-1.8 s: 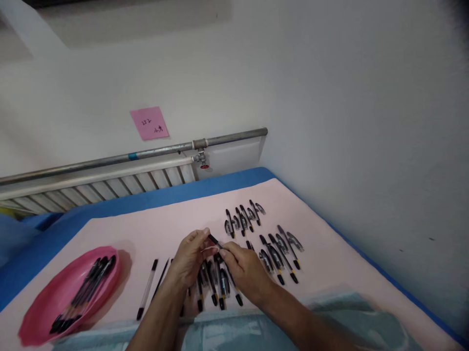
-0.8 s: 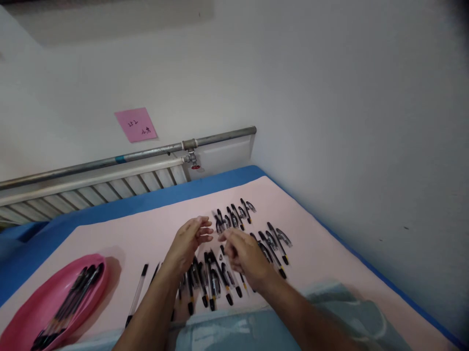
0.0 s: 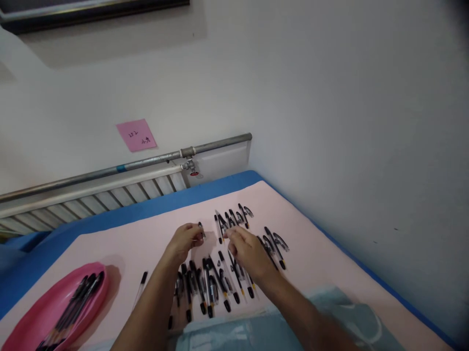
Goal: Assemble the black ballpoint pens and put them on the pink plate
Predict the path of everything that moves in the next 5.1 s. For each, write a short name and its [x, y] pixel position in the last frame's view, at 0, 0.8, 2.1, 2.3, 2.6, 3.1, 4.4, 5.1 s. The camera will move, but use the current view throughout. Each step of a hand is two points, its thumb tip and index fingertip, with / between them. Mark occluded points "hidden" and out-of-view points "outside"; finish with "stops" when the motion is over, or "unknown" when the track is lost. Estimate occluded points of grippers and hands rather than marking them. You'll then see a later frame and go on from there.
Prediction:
black ballpoint pen (first): [225, 232] [204, 259] hidden hidden hidden hidden hidden hidden
clear and black pen cap (first): [201, 229] [184, 243] hidden hidden hidden hidden hidden hidden
black ballpoint pen (second): [218, 229] [218, 229] [218, 229] [218, 229] [218, 229] [218, 229] [233, 233] [212, 254]
thin black ink refill (first): hidden hidden hidden hidden hidden hidden [214, 225] [180, 228]
left hand: [204, 227]/[203, 230] [188, 241]/[186, 240] unknown
right hand: [229, 232]/[224, 240] [205, 259]/[207, 271] [208, 257]/[206, 264] [205, 266]/[201, 273] [200, 284]/[199, 291] [203, 282]/[203, 287] [230, 231]/[231, 238] [215, 257]/[216, 264]

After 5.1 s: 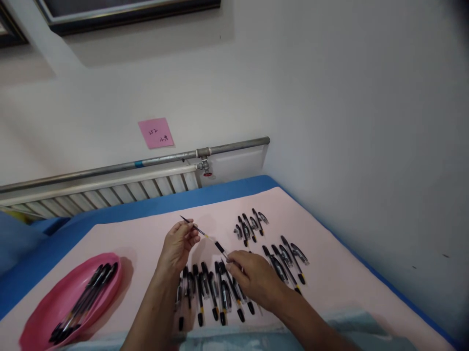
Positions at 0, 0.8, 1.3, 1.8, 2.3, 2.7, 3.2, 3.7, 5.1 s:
black ballpoint pen (second): [228, 258] [227, 261] [244, 242] [263, 225] [254, 234] [219, 266] stops
thin black ink refill (first): [196, 228] [199, 230] [235, 221] [258, 202] [245, 210] hidden hidden hidden hidden
small silver pen tip (first): hidden hidden hidden hidden [230, 234] [205, 241] [208, 246] stops
left hand: [192, 223]/[191, 221] [201, 226]/[198, 223] [210, 222]/[211, 222] [237, 224]/[234, 224] [231, 226]/[230, 229] [203, 237]/[204, 236] [206, 241]/[206, 243] [207, 243]/[210, 247] [207, 242]/[214, 243]
right hand: [231, 262]/[231, 270] [232, 265]/[232, 272] [241, 245]/[242, 253] [259, 230]/[260, 239] [249, 236]/[251, 246] [223, 272]/[227, 282] [221, 273]/[229, 284] [220, 274]/[227, 285] [220, 273]/[224, 285]

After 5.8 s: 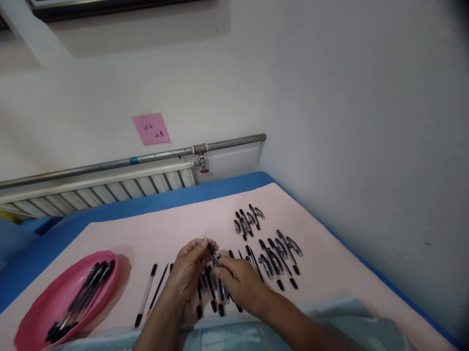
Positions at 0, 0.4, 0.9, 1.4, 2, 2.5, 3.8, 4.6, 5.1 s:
black ballpoint pen (second): [218, 264] [217, 266] [221, 279] [270, 224] [238, 238] [214, 268] [218, 266] [71, 272] hidden
small silver pen tip (first): [207, 242] [207, 247] [239, 222] [271, 197] [231, 216] [203, 251] hidden hidden hidden
clear and black pen cap (second): [237, 226] [237, 226] [237, 226] [238, 226] [214, 223] [195, 241] [208, 246] [85, 245] hidden
left hand: [209, 240]/[211, 243] [210, 242]/[210, 247] [205, 240]/[207, 242] [237, 216]/[236, 218] [215, 223]/[217, 225] [195, 241]/[195, 241] [210, 248]/[209, 251] [86, 253]/[88, 250] [110, 256]/[108, 252]
right hand: [218, 267]/[224, 278] [217, 271]/[225, 281] [214, 269]/[209, 280] [268, 217]/[260, 220] [238, 242]/[240, 255] [216, 275]/[228, 284] [218, 271]/[224, 282] [216, 266]/[218, 277] [218, 274]/[215, 281]

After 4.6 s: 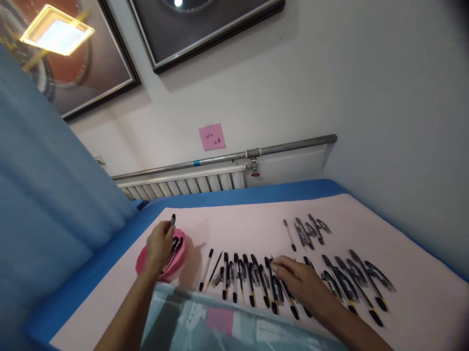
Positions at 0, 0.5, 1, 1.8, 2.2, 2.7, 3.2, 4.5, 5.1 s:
black ballpoint pen (third): [289, 235] [289, 235] [289, 235] [304, 247] [339, 234] [342, 234] [282, 257] [282, 260] [343, 239]
thin black ink refill (second): hidden hidden hidden hidden hidden [290, 233] [263, 222] [273, 227] [371, 203]
left hand: [174, 226]/[174, 224] [184, 232]/[182, 230] [294, 235]/[290, 236] [325, 250]/[320, 252] [305, 244]/[300, 239] [294, 233]/[290, 237] [265, 225]/[268, 225] [278, 231]/[279, 232] [306, 223]/[304, 224]
right hand: [273, 263]/[274, 275] [273, 272]/[270, 278] [282, 281]/[282, 288] [320, 236]/[313, 238] [356, 225]/[353, 234] [358, 226]/[353, 234] [291, 256]/[288, 264] [287, 258]/[286, 266] [356, 226]/[351, 237]

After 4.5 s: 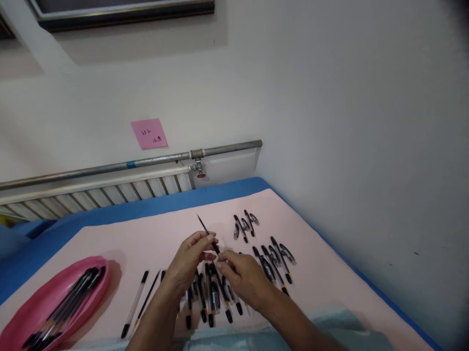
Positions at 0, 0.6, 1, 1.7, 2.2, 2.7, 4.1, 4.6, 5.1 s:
black ballpoint pen (third): [222, 259] [265, 228] [266, 231] [250, 233] [211, 274] [211, 277] stops
thin black ink refill (second): [207, 232] [277, 198] [280, 197] [251, 206] hidden hidden hidden hidden hidden
small silver pen tip (second): hidden hidden hidden [224, 219] [196, 247] [193, 252] [197, 254] [199, 258] [197, 257]
left hand: [211, 235]/[213, 236] [240, 219]/[239, 220] [237, 222]/[235, 222] [223, 219]/[225, 219] [193, 246]/[194, 243] [192, 248]/[193, 245] [195, 248]/[200, 253] [200, 252]/[204, 257] [197, 253]/[202, 253]
right hand: [220, 262]/[220, 270] [268, 220]/[266, 230] [269, 225]/[263, 231] [250, 232]/[248, 242] [208, 278]/[218, 289] [206, 281]/[216, 292] [206, 279]/[212, 292] stops

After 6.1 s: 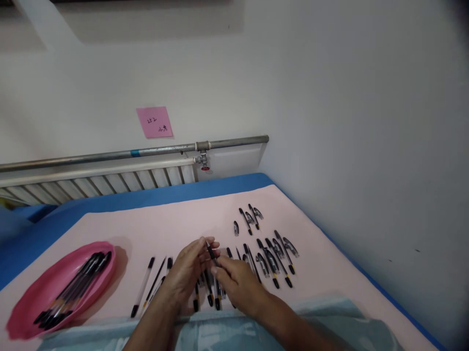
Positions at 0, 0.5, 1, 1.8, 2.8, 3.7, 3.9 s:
black ballpoint pen (third): [217, 266] [218, 269] [220, 281] [189, 271] [192, 261] [191, 262] [186, 264]
small silver pen tip (second): [207, 245] hidden hidden [197, 240] [202, 238] hidden hidden
clear and black pen cap (third): [236, 228] [236, 228] [236, 228] [232, 225] [209, 224] [199, 243] [196, 244]
left hand: [205, 239]/[214, 241] [208, 242]/[212, 249] [207, 244]/[209, 249] [192, 252]/[204, 251] [197, 253]/[205, 254] [198, 258]/[200, 250] [196, 258]/[202, 255]
right hand: [215, 267]/[220, 280] [214, 269]/[221, 280] [212, 267]/[208, 278] [230, 227]/[228, 229] [211, 221]/[212, 224] [197, 241]/[198, 239] [194, 242]/[196, 241]

